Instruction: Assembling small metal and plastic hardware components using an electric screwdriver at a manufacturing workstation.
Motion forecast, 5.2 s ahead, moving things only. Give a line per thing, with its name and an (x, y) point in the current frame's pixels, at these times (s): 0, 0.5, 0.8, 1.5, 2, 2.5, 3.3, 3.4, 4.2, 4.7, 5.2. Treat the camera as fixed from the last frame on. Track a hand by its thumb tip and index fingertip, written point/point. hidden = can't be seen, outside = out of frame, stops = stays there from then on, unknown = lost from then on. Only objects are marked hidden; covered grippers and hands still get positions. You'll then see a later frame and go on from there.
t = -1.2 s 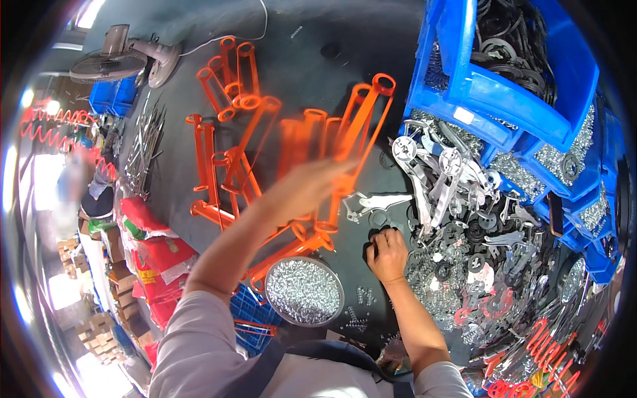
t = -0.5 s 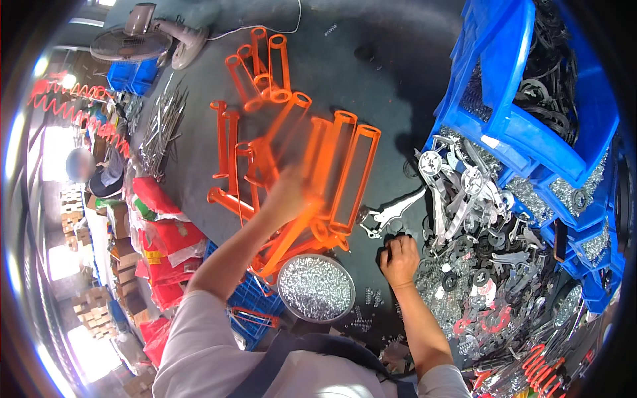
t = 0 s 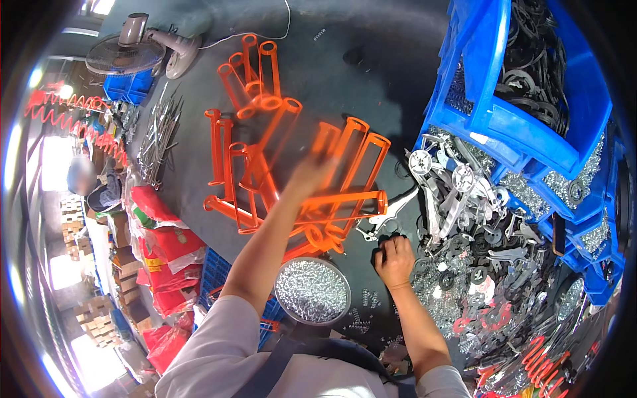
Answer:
bunch of orange metal frames: (343, 171) (366, 182) (343, 166) (299, 245) (275, 233) (285, 224) stops
bunch of orange metal frames: (251, 76) (251, 76) (251, 76) (251, 76) (251, 76) (251, 76) (261, 91) (250, 98) (256, 202) stops
left hand: (348, 176)/(335, 159) (362, 180)/(357, 172) (355, 157)/(350, 161) (261, 224)/(261, 217) (250, 256)/(251, 253) (224, 181)/(223, 183) (271, 108)/(265, 103) (259, 111)/(257, 106) (259, 263)/(254, 243) (229, 154)/(218, 145) (228, 139)/(228, 141)
right hand: (386, 251)/(389, 248) (361, 204)/(359, 212) (345, 179)/(344, 177) (311, 250)/(310, 253) (300, 241)/(304, 234) (312, 244)/(313, 242) (356, 242)/(356, 237) stops

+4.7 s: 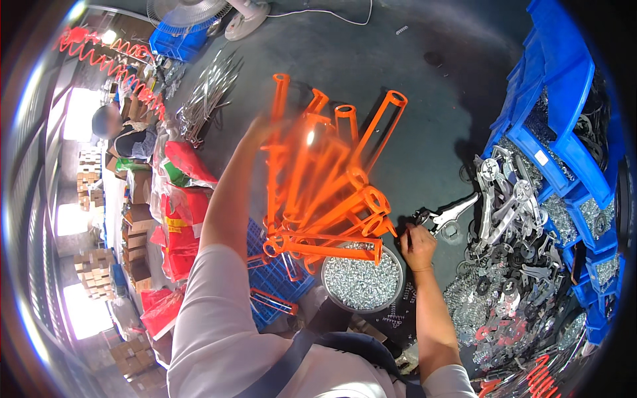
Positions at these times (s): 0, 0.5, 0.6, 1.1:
pair of orange metal frames: (289, 111) (287, 100) (263, 90) (313, 171)
left hand: (286, 121)/(273, 109) (287, 106)/(285, 107) (270, 91)/(271, 90) (301, 216)/(303, 202)

